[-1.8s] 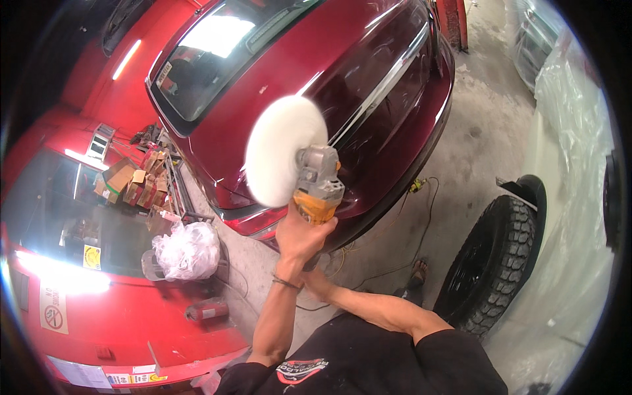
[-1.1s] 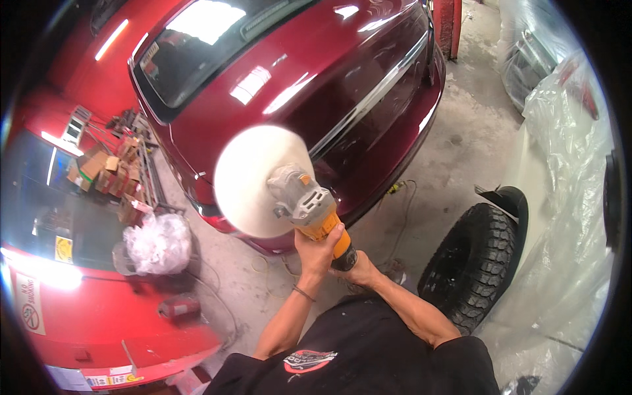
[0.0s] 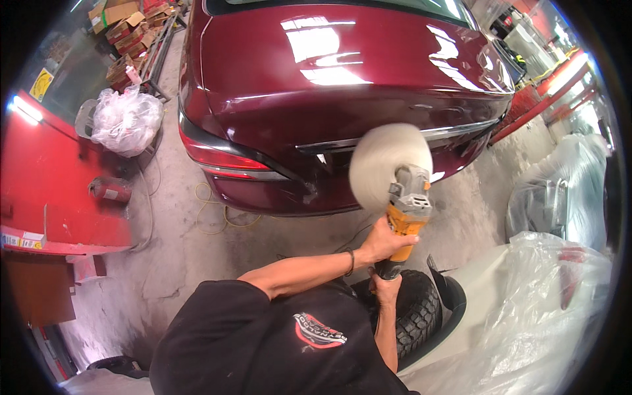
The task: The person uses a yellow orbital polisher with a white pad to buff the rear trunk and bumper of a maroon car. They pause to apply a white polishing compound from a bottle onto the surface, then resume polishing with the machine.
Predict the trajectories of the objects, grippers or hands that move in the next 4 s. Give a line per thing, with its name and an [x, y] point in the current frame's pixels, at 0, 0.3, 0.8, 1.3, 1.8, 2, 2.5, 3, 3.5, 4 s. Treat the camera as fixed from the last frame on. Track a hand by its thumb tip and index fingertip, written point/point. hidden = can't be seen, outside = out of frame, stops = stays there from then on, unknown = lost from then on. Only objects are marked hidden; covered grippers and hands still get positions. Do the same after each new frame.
yellow polisher with white pad: [406, 199] [351, 214] [297, 215] [371, 206] [287, 221] [252, 218] [280, 219] [313, 219] [289, 221] [317, 225]
left hand: [416, 238]/[408, 219] [362, 256]/[355, 236] [319, 254]/[317, 237] [374, 249]/[361, 217] [314, 256]/[304, 237] [283, 251]/[275, 234] [295, 256]/[284, 237] [319, 256]/[304, 232] [308, 261]/[297, 238] [329, 258]/[317, 238]
right hand: [370, 270]/[376, 272] [325, 281]/[331, 277] [299, 275]/[305, 269] [338, 271]/[346, 265] [302, 283]/[307, 274] [272, 279]/[275, 269] [262, 279]/[268, 273] [273, 275]/[278, 275] [271, 288]/[276, 285] [291, 288]/[297, 286]

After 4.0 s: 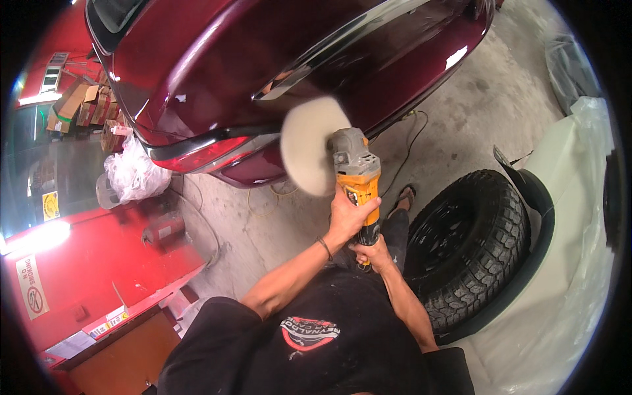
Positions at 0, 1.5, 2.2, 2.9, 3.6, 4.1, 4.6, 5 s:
yellow polisher with white pad: [350, 164] [355, 173] [369, 156] [356, 161] [347, 163] [320, 176] [315, 183] [340, 172]
left hand: [377, 199]/[355, 180] [394, 199]/[376, 186] [402, 177]/[394, 165] [389, 198]/[371, 180] [376, 218]/[357, 186] [352, 229]/[326, 194] [350, 229]/[328, 202] [371, 211]/[351, 191]
right hand: [351, 247]/[357, 241] [386, 263]/[394, 252] [403, 244]/[410, 242] [371, 258]/[379, 253] [354, 265]/[363, 260] [331, 266]/[339, 261] [336, 272]/[343, 266] [355, 266]/[363, 258]

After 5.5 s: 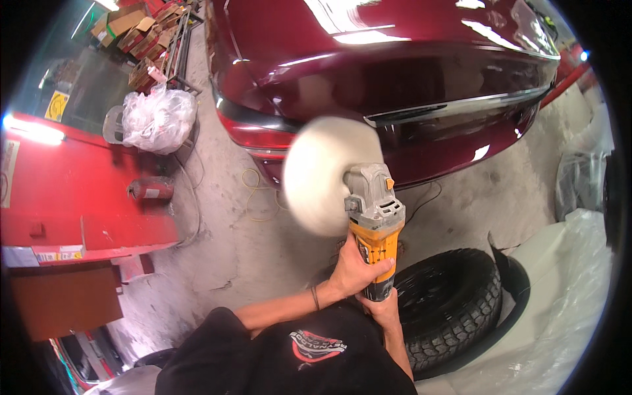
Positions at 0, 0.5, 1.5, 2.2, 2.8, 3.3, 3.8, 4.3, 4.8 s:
yellow polisher with white pad: [366, 204] [392, 171] [486, 156] [405, 161] [460, 152] [529, 136] [501, 159] [494, 150] [529, 125]
left hand: [392, 260]/[373, 227] [418, 242]/[407, 203] [492, 205]/[476, 171] [450, 210]/[440, 184] [487, 201]/[474, 171] [541, 177]/[527, 148] [530, 201]/[516, 180] [511, 197]/[496, 169] [536, 170]/[522, 136]
right hand: [357, 295]/[364, 291] [388, 274]/[395, 266] [435, 227]/[438, 225] [415, 236]/[418, 223] [437, 224]/[438, 218] [498, 205]/[501, 204] [499, 241]/[502, 233] [461, 221]/[464, 221] [485, 185]/[489, 184]

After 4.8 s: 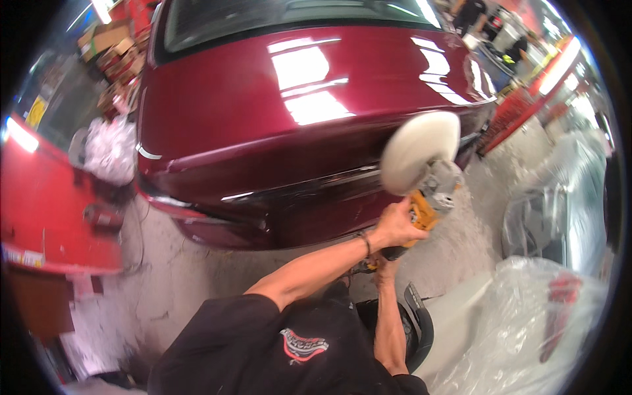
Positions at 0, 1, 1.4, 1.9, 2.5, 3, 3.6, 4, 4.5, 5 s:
yellow polisher with white pad: [430, 185] [238, 200] [197, 230] [321, 205] [400, 206] [331, 213] [324, 239] [314, 255] [275, 245] [205, 144]
left hand: [426, 236]/[417, 198] [264, 268]/[262, 232] [231, 276]/[233, 244] [342, 271]/[339, 238] [404, 259]/[401, 229] [348, 275]/[344, 240] [291, 300]/[308, 260] [273, 318]/[294, 296] [213, 308]/[255, 299] [135, 175]/[175, 178]
right hand: [374, 248]/[380, 246] [295, 298]/[301, 288] [269, 299]/[272, 285] [317, 289]/[324, 279] [350, 280]/[351, 282] [305, 288]/[310, 282] [258, 302]/[266, 302] [239, 326]/[248, 329] [198, 329]/[208, 339] [137, 247]/[150, 253]

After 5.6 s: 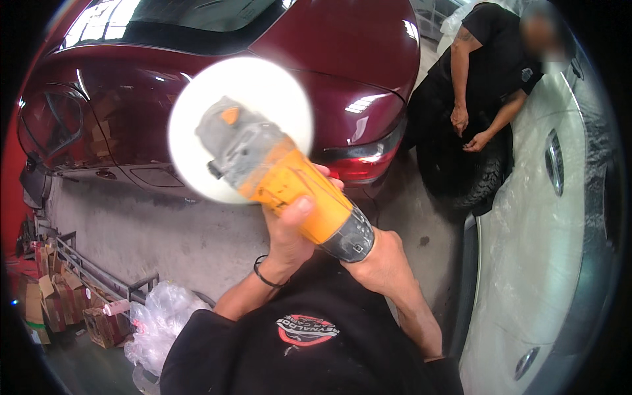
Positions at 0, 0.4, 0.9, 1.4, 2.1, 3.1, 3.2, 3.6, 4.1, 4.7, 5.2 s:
yellow polisher with white pad: [259, 163] [401, 176] [308, 184] [329, 209] [346, 218] [211, 152] [227, 164] [325, 193] [422, 160] [466, 63] [450, 16]
left hand: [307, 197]/[316, 164] [417, 228]/[413, 206] [335, 248]/[337, 223] [342, 276]/[345, 253] [348, 284]/[354, 257] [226, 219]/[236, 188] [254, 231]/[260, 204] [365, 243]/[363, 223] [455, 203]/[447, 187] [492, 78]/[483, 70] [473, 24]/[468, 23]
right hand: [343, 248]/[350, 236] [364, 272]/[370, 277] [312, 287]/[321, 280] [317, 306]/[327, 302] [322, 315]/[330, 318] [257, 280]/[268, 275] [275, 287]/[286, 275] [356, 287]/[362, 277] [429, 258]/[433, 254] [506, 141]/[510, 141] [488, 69]/[489, 68]

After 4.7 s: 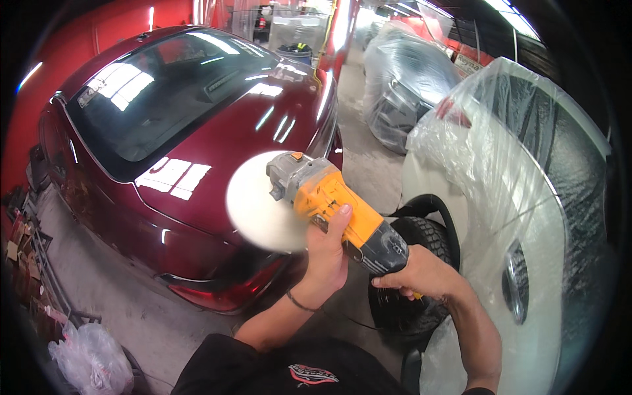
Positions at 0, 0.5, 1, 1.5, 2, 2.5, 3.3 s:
yellow polisher with white pad: [308, 196] [351, 134] [349, 108] [325, 139] [283, 268] [309, 225] [345, 156]
left hand: [346, 206]/[346, 197] [380, 136]/[379, 137] [379, 107]/[373, 106] [367, 129]/[353, 128] [336, 264]/[325, 242] [366, 237]/[347, 223] [377, 174]/[364, 166]
right hand: [376, 284]/[391, 282] [400, 189]/[405, 188] [399, 147]/[404, 145] [397, 170]/[399, 162] [367, 280]/[362, 269] [371, 276]/[365, 271] [366, 222]/[368, 219]

